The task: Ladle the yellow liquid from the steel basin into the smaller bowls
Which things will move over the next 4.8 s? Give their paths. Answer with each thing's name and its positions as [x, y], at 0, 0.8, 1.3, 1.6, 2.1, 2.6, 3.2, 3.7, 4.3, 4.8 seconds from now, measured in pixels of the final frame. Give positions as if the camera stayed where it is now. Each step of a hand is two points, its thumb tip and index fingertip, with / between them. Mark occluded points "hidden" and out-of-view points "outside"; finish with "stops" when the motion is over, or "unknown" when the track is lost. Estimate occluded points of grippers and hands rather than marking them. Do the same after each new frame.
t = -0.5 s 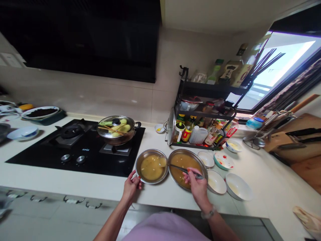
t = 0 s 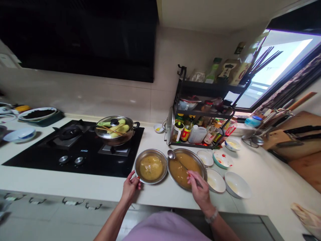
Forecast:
steel ladle with dark handle: [184, 167] [196, 173] [184, 168] [176, 171] [189, 172] [194, 172] [182, 168] [182, 167] [197, 173] [199, 170]
left hand: [141, 176]/[135, 170] [140, 176]/[135, 170] [141, 176]/[136, 170] [140, 176]/[136, 170] [141, 176]/[136, 170] [141, 176]/[135, 170] [141, 176]/[135, 170] [141, 176]/[136, 171] [142, 185]/[138, 181] [147, 194]/[142, 191]
right hand: [191, 179]/[187, 173] [204, 173]/[204, 173] [194, 170]/[193, 169] [183, 179]/[179, 175] [195, 179]/[192, 175] [203, 173]/[203, 172] [191, 171]/[189, 170] [191, 180]/[186, 175] [206, 173]/[205, 172] [208, 168]/[206, 167]

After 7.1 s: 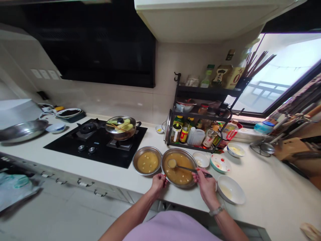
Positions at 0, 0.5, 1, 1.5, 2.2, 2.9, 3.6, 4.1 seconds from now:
steel ladle with dark handle: [189, 169] [171, 162] [187, 167] [191, 172] [178, 163] [181, 164] [188, 169] [178, 162]
right hand: [197, 169]/[197, 168] [178, 163]/[176, 162] [192, 174]/[189, 170] [199, 172]/[198, 172] [186, 161]/[186, 161] [185, 171]/[181, 166] [197, 168]/[196, 168] [185, 160]/[186, 160]

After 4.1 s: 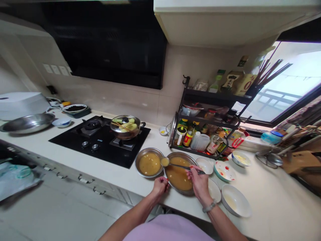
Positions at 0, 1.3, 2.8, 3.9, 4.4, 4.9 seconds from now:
steel ladle with dark handle: [183, 167] [191, 174] [186, 168] [189, 172] [180, 165] [167, 164]
right hand: [191, 166]/[191, 166] [200, 175]/[200, 174] [189, 175]/[186, 170] [197, 171]/[197, 171] [188, 164]/[188, 164] [172, 167]/[169, 165]

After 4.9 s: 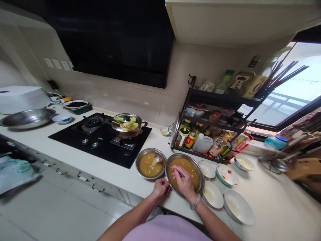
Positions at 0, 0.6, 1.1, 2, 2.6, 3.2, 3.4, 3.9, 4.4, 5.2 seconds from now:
steel ladle with dark handle: [170, 167] [188, 176] [197, 182] [195, 179] [195, 180] [196, 180] [197, 180] [190, 172] [173, 166] [193, 180]
right hand: [175, 170]/[172, 168] [196, 181]/[192, 178] [203, 188]/[201, 184] [205, 181]/[204, 179] [203, 183]/[201, 182] [205, 180]/[205, 180] [206, 180]/[205, 179] [199, 173]/[199, 172] [180, 169]/[177, 167] [201, 182]/[200, 181]

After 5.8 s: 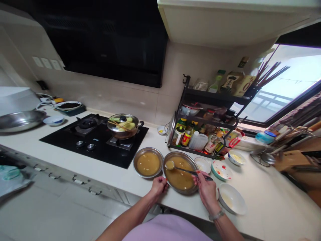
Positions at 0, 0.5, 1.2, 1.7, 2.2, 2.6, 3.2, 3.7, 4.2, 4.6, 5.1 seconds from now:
steel ladle with dark handle: [188, 171] [170, 165] [197, 180] [205, 185] [231, 196] [229, 198] [203, 191] [220, 193] [234, 204] [219, 196] [208, 193]
right hand: [197, 172]/[197, 171] [177, 167]/[174, 165] [202, 189]/[200, 183] [217, 188]/[215, 188] [245, 202]/[243, 201] [241, 220]/[237, 212] [213, 199]/[209, 195] [236, 201]/[233, 199] [250, 221]/[245, 214] [230, 215]/[224, 207] [220, 197]/[216, 196]

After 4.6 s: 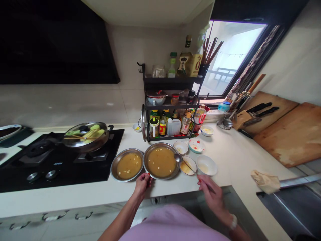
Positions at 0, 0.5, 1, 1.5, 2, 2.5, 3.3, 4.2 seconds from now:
steel ladle with dark handle: [192, 170] [184, 171] [203, 169] [201, 168] [180, 174] [191, 168] [200, 168] [180, 168]
right hand: [201, 182]/[197, 177] [193, 171]/[192, 170] [213, 171]/[212, 170] [212, 186]/[206, 180] [188, 176]/[186, 174] [201, 169]/[201, 168] [210, 186]/[204, 180] [189, 168]/[188, 167]

